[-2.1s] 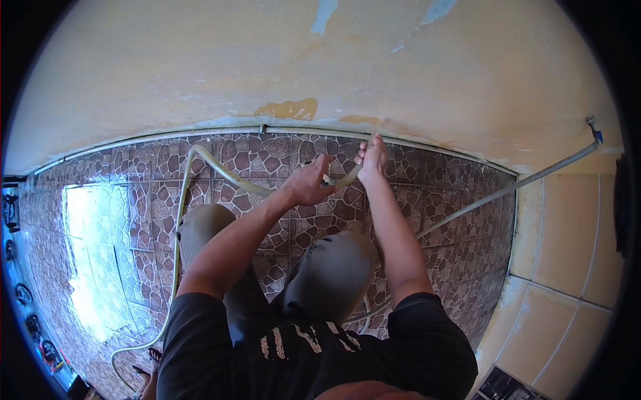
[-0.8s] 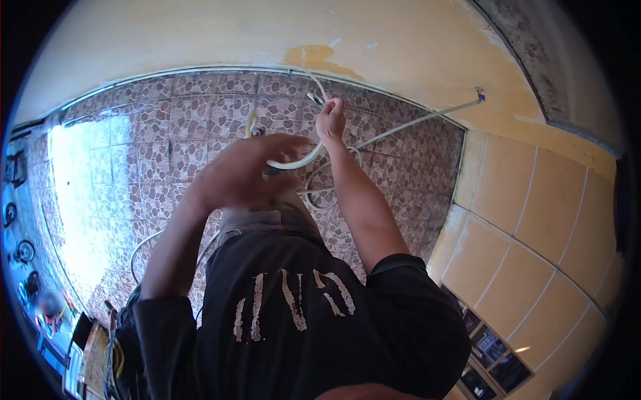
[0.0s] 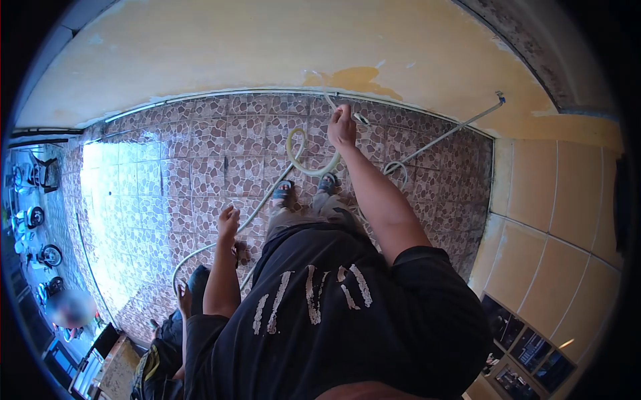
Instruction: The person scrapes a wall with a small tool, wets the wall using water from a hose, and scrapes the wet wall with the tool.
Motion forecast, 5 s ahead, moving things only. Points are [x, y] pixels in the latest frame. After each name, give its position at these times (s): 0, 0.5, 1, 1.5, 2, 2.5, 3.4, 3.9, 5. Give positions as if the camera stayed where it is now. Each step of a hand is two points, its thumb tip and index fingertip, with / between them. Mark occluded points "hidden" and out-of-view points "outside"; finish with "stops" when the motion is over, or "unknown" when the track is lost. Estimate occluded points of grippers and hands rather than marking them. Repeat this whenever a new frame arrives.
pale green water hose: [306, 171] [268, 176] [254, 175] [244, 180] [261, 149] [259, 153] [266, 150] [274, 148] [257, 134]
left hand: [238, 210]/[234, 206] [223, 224]/[220, 222] [215, 218]/[214, 215] [219, 227]/[217, 222] [228, 183]/[222, 176] [218, 182]/[217, 188] [208, 162]/[209, 167] [214, 152]/[216, 159] [232, 141]/[210, 149]
right hand: [337, 111]/[340, 108] [297, 108]/[303, 105] [267, 109]/[274, 104] [252, 115]/[260, 110] [220, 116]/[229, 116] [216, 137]/[231, 121] [397, 238]/[391, 242] [386, 242]/[388, 238] [426, 198]/[422, 199]

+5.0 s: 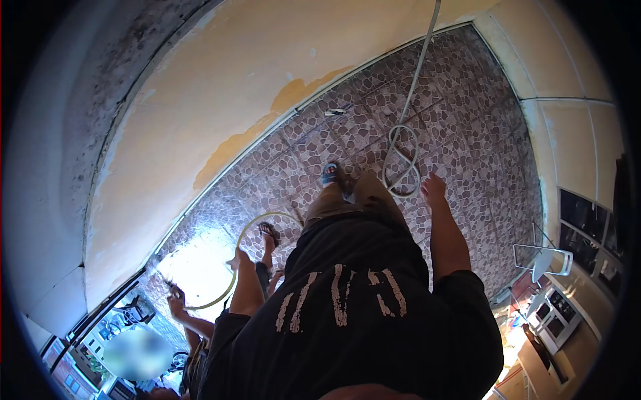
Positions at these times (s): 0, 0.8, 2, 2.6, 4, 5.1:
pale green water hose: [250, 223] [405, 158] stops
small flat scraping tool: [335, 112] [335, 112] [305, 118] [289, 114] [278, 112] [281, 110]
left hand: [236, 246]/[229, 259] [309, 145]/[295, 136] [321, 141]/[322, 132] [308, 145]/[308, 135] [261, 129]/[251, 125] [267, 119]/[250, 117]
right hand: [430, 171]/[427, 173] [352, 110]/[356, 110] [303, 118]/[307, 118] [287, 111]/[290, 109] [272, 114]/[281, 111] [274, 111]/[285, 108]

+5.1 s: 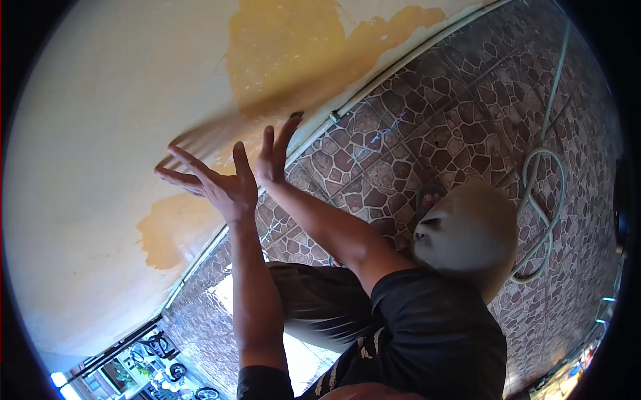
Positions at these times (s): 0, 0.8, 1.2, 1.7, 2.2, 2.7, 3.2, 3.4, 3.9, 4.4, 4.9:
small flat scraping tool: [294, 116] [300, 117] [293, 117] [334, 91] [347, 80] [307, 110] [282, 137] [318, 105] [295, 118] [259, 141] [273, 123]
left hand: [234, 146]/[166, 150] [241, 148]/[179, 152] unknown
right hand: [275, 121]/[305, 111] [281, 120]/[310, 111] [269, 132]/[300, 116] [317, 96]/[330, 94] [336, 84]/[340, 82] [291, 115]/[314, 108] [267, 141]/[288, 131] [297, 116]/[315, 114] [272, 131]/[295, 119] [230, 166]/[268, 135] [246, 145]/[279, 121]

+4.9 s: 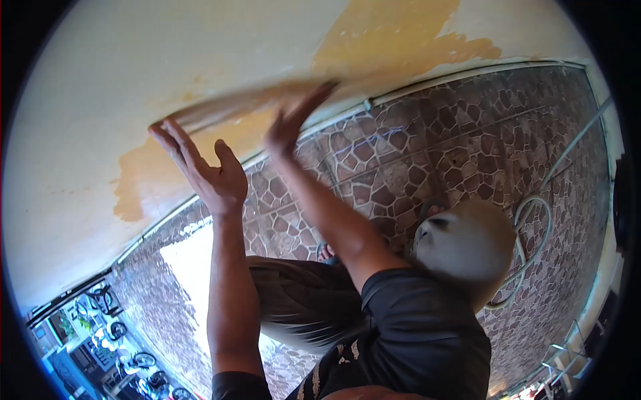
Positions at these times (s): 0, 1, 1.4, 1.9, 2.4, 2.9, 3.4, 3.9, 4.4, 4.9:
small flat scraping tool: [329, 85] [357, 77] [352, 83] [316, 101] [369, 76] [387, 72] [392, 71] [437, 55] [393, 69] [411, 64]
left hand: [218, 143]/[169, 115] [237, 134]/[179, 115] [245, 121]/[180, 114] [248, 119]/[181, 109] [250, 125]/[178, 113] [241, 133]/[175, 116] [303, 77]/[197, 83] [299, 72]/[199, 83] [298, 68]/[206, 79] unknown
right hand: [292, 97]/[331, 86] [306, 88]/[347, 86] [303, 89]/[345, 88] [290, 103]/[330, 97] [332, 76]/[365, 79] [345, 68]/[375, 74] [374, 72]/[390, 77] [411, 45]/[427, 62] [369, 64]/[396, 73] [398, 57]/[412, 67]

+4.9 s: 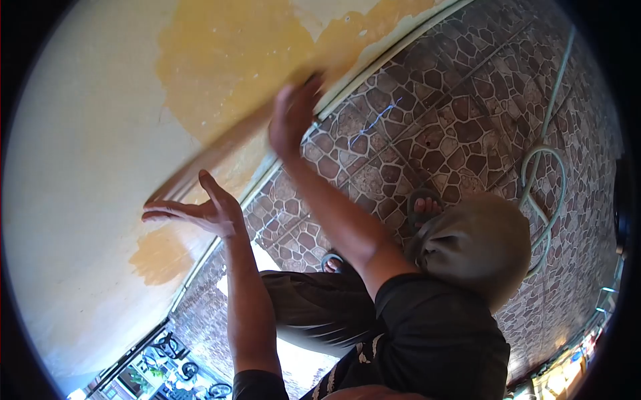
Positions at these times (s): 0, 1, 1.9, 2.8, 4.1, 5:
small flat scraping tool: [314, 77] [288, 104] [338, 71] [310, 94] [299, 107] [232, 170]
right hand: [290, 84]/[324, 76] [256, 118]/[300, 98] [315, 74]/[344, 73] [303, 96]/[320, 89] [285, 122]/[297, 110] [236, 168]/[237, 163]

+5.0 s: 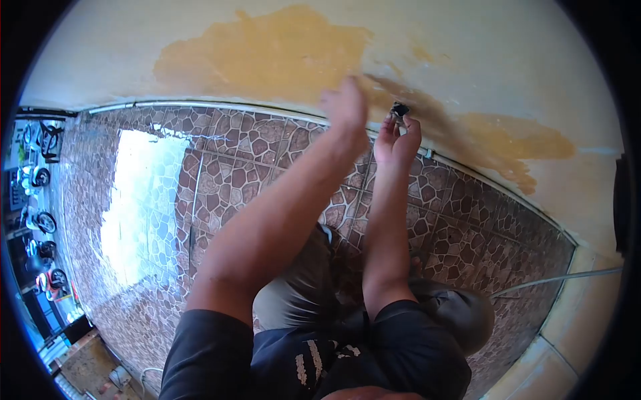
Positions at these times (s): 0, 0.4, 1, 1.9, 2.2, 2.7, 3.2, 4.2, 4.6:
small flat scraping tool: [399, 111] [393, 105] [388, 107] [343, 103] [336, 109] [376, 110] [375, 109] [374, 105] [384, 115]
left hand: [349, 80]/[336, 93] [395, 104]/[395, 106] [393, 97]/[387, 101] [349, 104]/[343, 104] [342, 113]/[333, 110] [380, 112]/[371, 107] [374, 105]/[372, 102] [375, 108]/[373, 105] [389, 116]/[376, 109]
right hand: [409, 118]/[406, 114] [412, 108]/[401, 108] [417, 119]/[413, 93] [386, 107]/[387, 64] [387, 98]/[391, 58] [383, 96]/[386, 60] [389, 102]/[392, 64] [371, 107]/[372, 68] unknown

